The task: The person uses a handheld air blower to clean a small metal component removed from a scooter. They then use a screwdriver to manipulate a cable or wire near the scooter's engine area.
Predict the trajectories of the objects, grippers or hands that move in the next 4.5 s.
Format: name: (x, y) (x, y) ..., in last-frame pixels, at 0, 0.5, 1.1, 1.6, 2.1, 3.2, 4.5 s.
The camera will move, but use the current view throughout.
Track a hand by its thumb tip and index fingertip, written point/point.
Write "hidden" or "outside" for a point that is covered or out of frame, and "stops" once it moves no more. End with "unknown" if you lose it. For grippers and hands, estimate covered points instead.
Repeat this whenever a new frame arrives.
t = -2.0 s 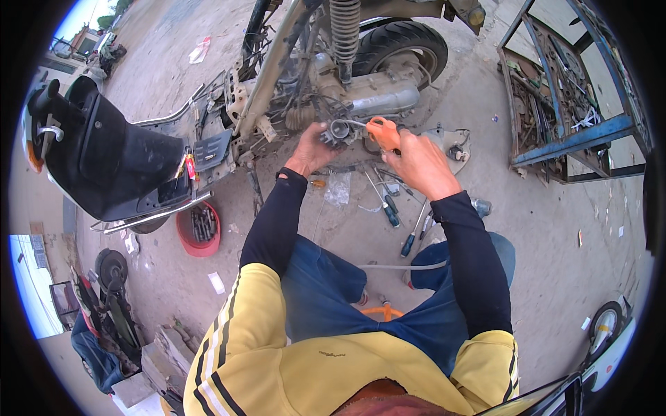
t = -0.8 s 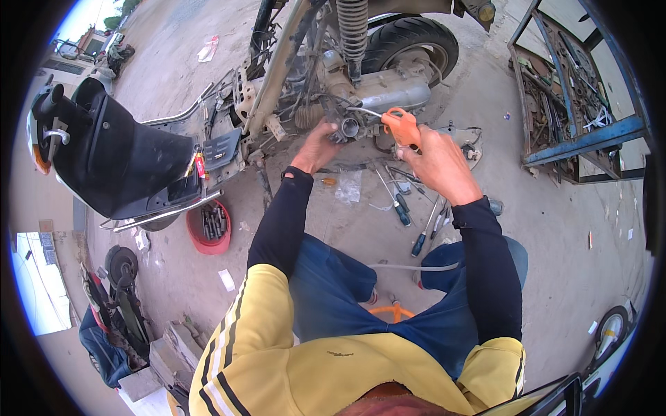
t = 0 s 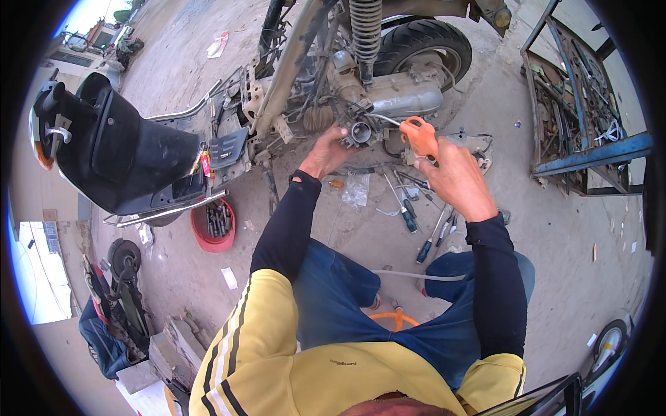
orange air blow gun: (420, 136) (420, 139) (423, 140) (432, 138) (437, 139) (451, 130) (435, 161)
metal carburetor: (358, 134) (360, 134) (360, 134) (362, 129) (364, 128) (374, 126) (383, 127)
left hand: (345, 129)/(354, 119) (346, 131)/(355, 118) (344, 124)/(366, 123) (342, 117)/(369, 121) (343, 116)/(374, 118) (357, 110)/(379, 114) (373, 107)/(381, 112)
right hand: (423, 163)/(437, 156) (420, 165)/(436, 162) (424, 168)/(440, 166) (432, 167)/(447, 165) (436, 167)/(451, 164) (448, 157)/(450, 163) (435, 181)/(448, 189)

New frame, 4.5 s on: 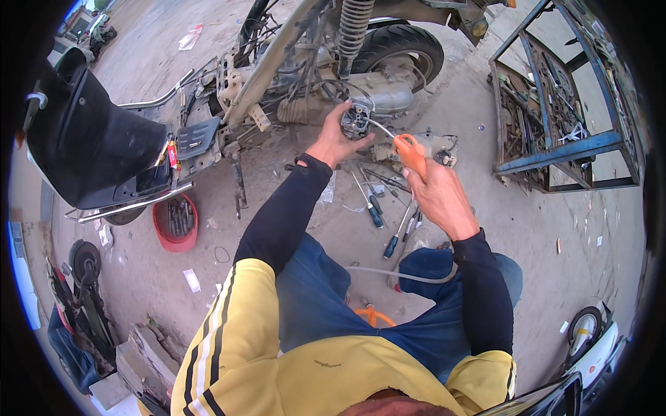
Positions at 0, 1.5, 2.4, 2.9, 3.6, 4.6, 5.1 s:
orange air blow gun: (410, 153) (382, 153) stops
right hand: (411, 171)/(421, 179) (393, 178)/(398, 171) (394, 174)/(400, 167) (392, 170)/(398, 166) (386, 169)/(398, 164) (388, 174)/(399, 173) (390, 174)/(396, 171)

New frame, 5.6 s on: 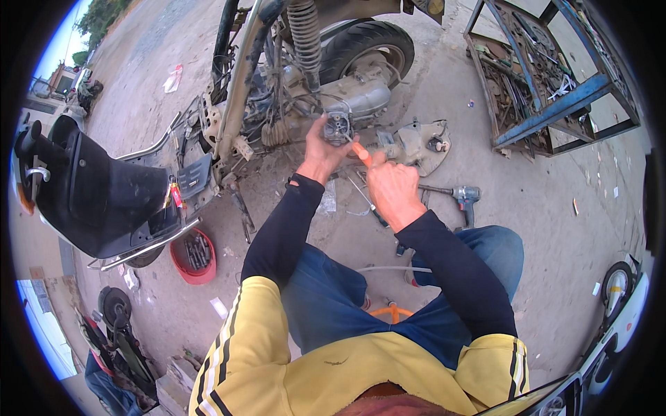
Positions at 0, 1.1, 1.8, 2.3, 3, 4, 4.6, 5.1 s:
orange air blow gun: (362, 153) (374, 149) (378, 147) (376, 147) (382, 147) (383, 146) (380, 149) (366, 151)
right hand: (377, 171)/(381, 168) (381, 172)/(393, 165) (382, 166)/(396, 160) (382, 169)/(396, 160) (386, 167)/(402, 163) (388, 167)/(403, 163) (385, 167)/(401, 162) (372, 170)/(386, 163)

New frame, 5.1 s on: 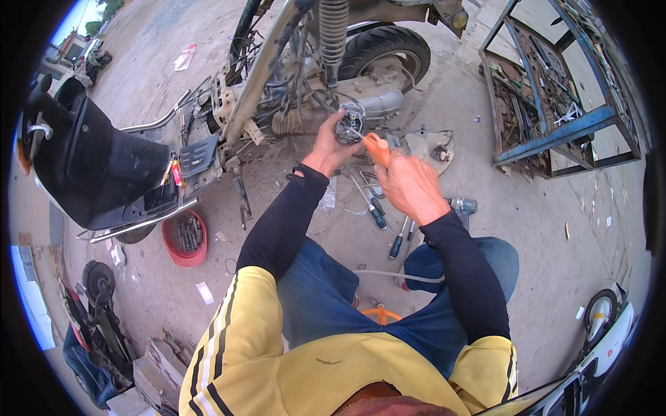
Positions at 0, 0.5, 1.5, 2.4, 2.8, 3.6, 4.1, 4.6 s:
orange air blow gun: (377, 150) (372, 147) (378, 150) (401, 144) (401, 141) (371, 153) stops
metal carburetor: (349, 127) (350, 126) (351, 127) (346, 127) (334, 134) (312, 143) (310, 146) (312, 149)
left hand: (341, 110)/(350, 113) (342, 110)/(350, 114) (343, 110)/(354, 116) (334, 110)/(350, 115) (319, 120)/(337, 122) (294, 132)/(310, 130) (291, 137)/(304, 137) (299, 134)/(309, 133)
right hand: (381, 169)/(394, 164) (377, 166)/(390, 162) (381, 169)/(395, 167) (403, 163)/(413, 173) (400, 159)/(407, 164) (376, 174)/(392, 178) (374, 167)/(389, 170) (371, 165)/(384, 167)

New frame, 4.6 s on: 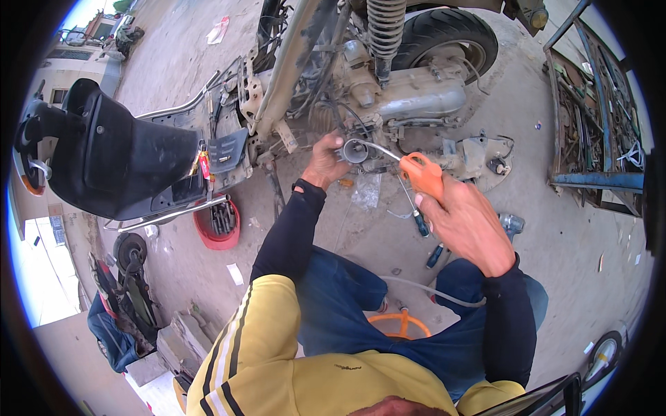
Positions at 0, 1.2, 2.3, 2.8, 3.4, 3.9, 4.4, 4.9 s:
metal carburetor: (355, 153) (357, 151) (359, 153) (358, 153) (358, 153) (362, 150) (365, 153) (368, 154)
left hand: (340, 134)/(352, 133) (345, 136)/(351, 128) (343, 136)/(355, 123) (345, 135)/(353, 127) (346, 135)/(351, 125) (354, 134)/(360, 124) (365, 128)/(366, 127) (371, 125)/(376, 127)
right hand: (422, 200)/(437, 198) (422, 199)/(440, 193) (416, 198)/(435, 194) (415, 199)/(434, 191) (416, 195)/(433, 185) (423, 189)/(440, 186) (431, 194)/(449, 193) (433, 201)/(456, 199)

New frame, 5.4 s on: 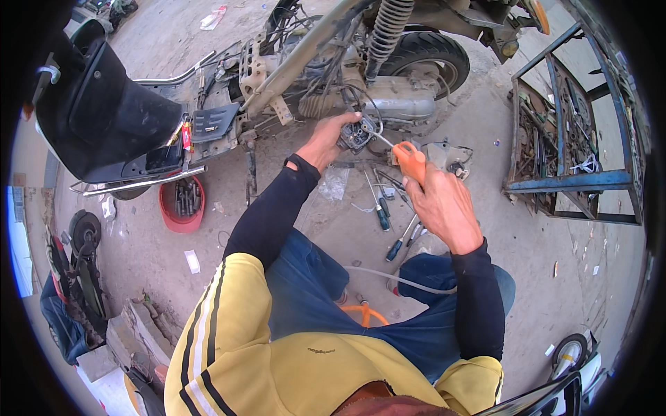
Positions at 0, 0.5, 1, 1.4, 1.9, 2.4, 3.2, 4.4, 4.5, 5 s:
orange air blow gun: (409, 160) (406, 161) (407, 159) (430, 149) (419, 144) (393, 159) (375, 171) (355, 184) (360, 184) (364, 185)
tiny metal carburetor jet: hidden hidden hidden hidden hidden hidden hidden (260, 130) (266, 129) (274, 131)
left hand: (358, 114)/(360, 118) (358, 114)/(360, 118) (363, 114)/(365, 119) (373, 116)/(361, 118) (315, 123)/(331, 131) (250, 147)/(257, 147) (220, 126)/(216, 122) (253, 138)/(255, 123) (260, 137)/(262, 122) (267, 135)/(270, 123)
right hand: (411, 180)/(427, 181) (408, 180)/(423, 179) (409, 178)/(423, 174) (423, 162)/(430, 175) (410, 160)/(415, 168) (385, 178)/(388, 165) (373, 191)/(379, 178) (351, 209)/(357, 185) (356, 210)/(359, 185) (359, 209)/(364, 186)

